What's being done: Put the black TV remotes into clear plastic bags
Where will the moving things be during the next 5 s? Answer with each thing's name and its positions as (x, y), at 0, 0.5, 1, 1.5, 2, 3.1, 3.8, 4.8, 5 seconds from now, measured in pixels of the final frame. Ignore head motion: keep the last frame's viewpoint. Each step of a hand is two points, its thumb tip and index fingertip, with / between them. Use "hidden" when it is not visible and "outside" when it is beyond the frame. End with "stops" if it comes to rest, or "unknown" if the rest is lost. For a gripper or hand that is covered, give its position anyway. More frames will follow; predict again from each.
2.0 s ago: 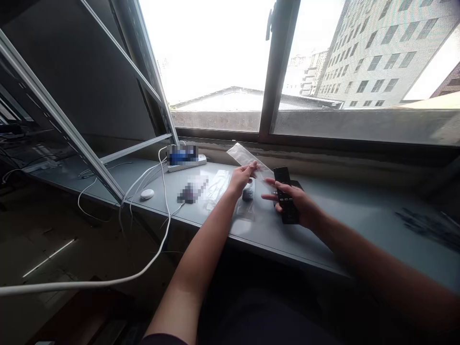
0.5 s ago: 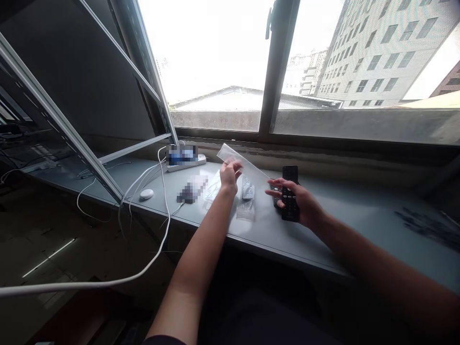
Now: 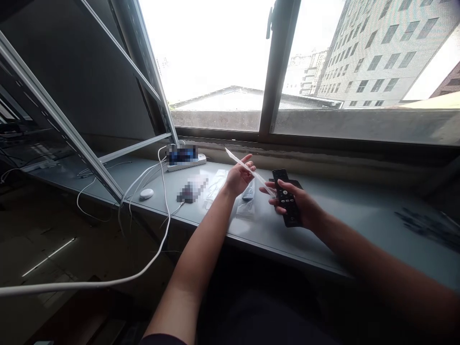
clear plastic bag: (249, 170) (254, 173) (241, 169) (248, 176) (253, 173) (253, 171) (257, 179) (259, 194) (259, 197)
left hand: (250, 167)/(251, 155) (241, 154)/(252, 159) (240, 167)/(237, 159) (250, 164)/(253, 152) (242, 155)/(254, 158) (261, 170)/(264, 160) (255, 165)/(248, 160) unknown
right hand: (277, 182)/(268, 184) (276, 182)/(267, 183) (279, 180)/(271, 180) (272, 186)/(262, 190) (274, 184)/(261, 189) (271, 186)/(261, 192) (274, 181)/(264, 188) (263, 190)/(270, 200) (264, 190)/(270, 199)

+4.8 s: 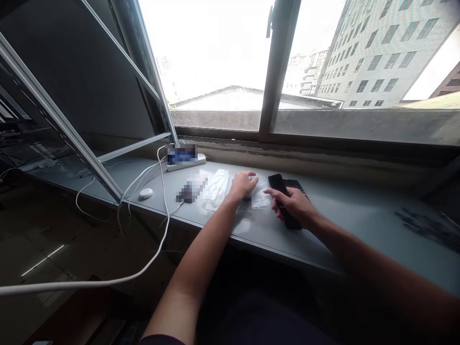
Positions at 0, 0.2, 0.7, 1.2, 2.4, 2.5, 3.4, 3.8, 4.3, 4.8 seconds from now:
black TV remote: (285, 200) (285, 200) (284, 201) (284, 200) (283, 203) (283, 203) (278, 190) (278, 190) (279, 189) (281, 187)
black TV remote in a clear bag: (247, 198) (247, 198) (247, 198) (247, 198) (247, 198) (247, 198) (247, 198) (247, 198) (246, 193) (244, 187)
right hand: (263, 190)/(270, 200) (264, 190)/(270, 199) (263, 189)/(271, 202) (264, 188)/(274, 205) (270, 181)/(266, 194) (270, 181)/(266, 194) (280, 179)/(267, 188) (280, 178)/(267, 188) (280, 177)/(268, 188) (279, 178)/(273, 182)

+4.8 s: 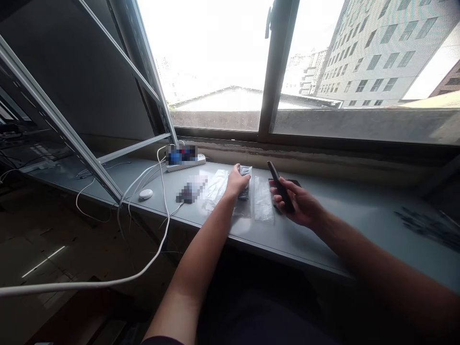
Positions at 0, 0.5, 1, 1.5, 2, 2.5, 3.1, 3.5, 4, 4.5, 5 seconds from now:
black TV remote: (281, 187) (279, 187) (282, 194) (279, 191) (287, 189) (281, 197) (281, 185) (281, 186) (276, 181) (284, 180) (284, 181)
black TV remote in a clear bag: (244, 187) (244, 195) (244, 202) (244, 202) (244, 202) (244, 202) (244, 202) hidden hidden hidden hidden
left hand: (248, 177)/(239, 164) (248, 181)/(244, 170) (255, 173)/(258, 170) (257, 173)/(260, 174) (258, 168)/(263, 172) (275, 171)/(280, 169) (277, 176)/(277, 184) (270, 169)/(274, 172) (271, 169)/(271, 164) (281, 185)/(283, 173) (273, 173)/(273, 175)
right hand: (279, 178)/(273, 182) (280, 179)/(269, 179) (282, 180)/(268, 178) (281, 181)/(270, 180) (286, 176)/(278, 176) (272, 183)/(267, 191) (283, 177)/(275, 179) (277, 181)/(275, 181) (271, 186)/(270, 181) (275, 184)/(276, 177) (279, 180)/(276, 178)

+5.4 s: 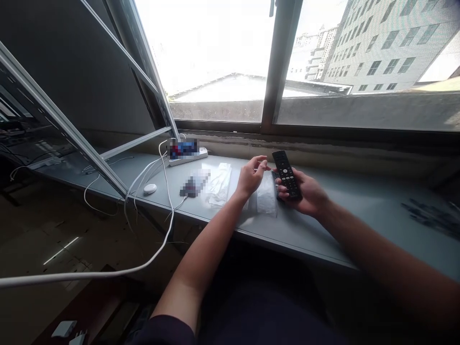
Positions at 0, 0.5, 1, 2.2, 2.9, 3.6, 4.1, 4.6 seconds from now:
black TV remote: (287, 175) (287, 177) (282, 172) (287, 176) (283, 180) (284, 181) (286, 174) (301, 181)
left hand: (266, 161)/(269, 159) (265, 159)/(263, 152) (268, 159)/(273, 174) stops
right hand: (289, 169)/(277, 169) (288, 170)/(278, 169) (280, 177)/(282, 167) (290, 169)/(281, 171) (286, 171)/(275, 169) (282, 173)/(281, 174) (274, 182)/(274, 173) unknown

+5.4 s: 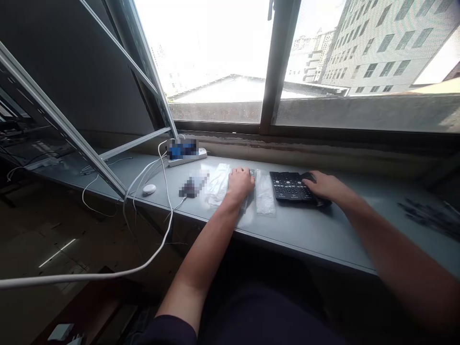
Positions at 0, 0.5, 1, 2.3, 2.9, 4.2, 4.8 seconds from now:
black TV remote in a clear bag: (247, 193) (247, 188) hidden (281, 187) (280, 187) (282, 190) (283, 193)
left hand: (253, 176)/(250, 175) (255, 179)/(246, 163) unknown
right hand: (304, 179)/(310, 174) (301, 176)/(309, 174) (282, 175)/(280, 178) (272, 186)/(267, 188) stops

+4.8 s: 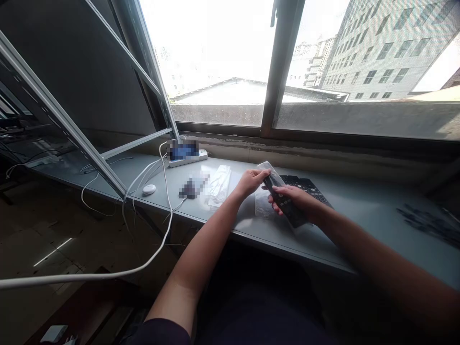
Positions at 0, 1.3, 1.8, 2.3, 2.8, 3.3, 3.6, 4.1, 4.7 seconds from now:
left hand: (273, 168)/(270, 183) (270, 166)/(265, 182) (270, 166)/(264, 182) (267, 164)/(261, 180) (269, 165)/(259, 181) (271, 167)/(263, 182) stops

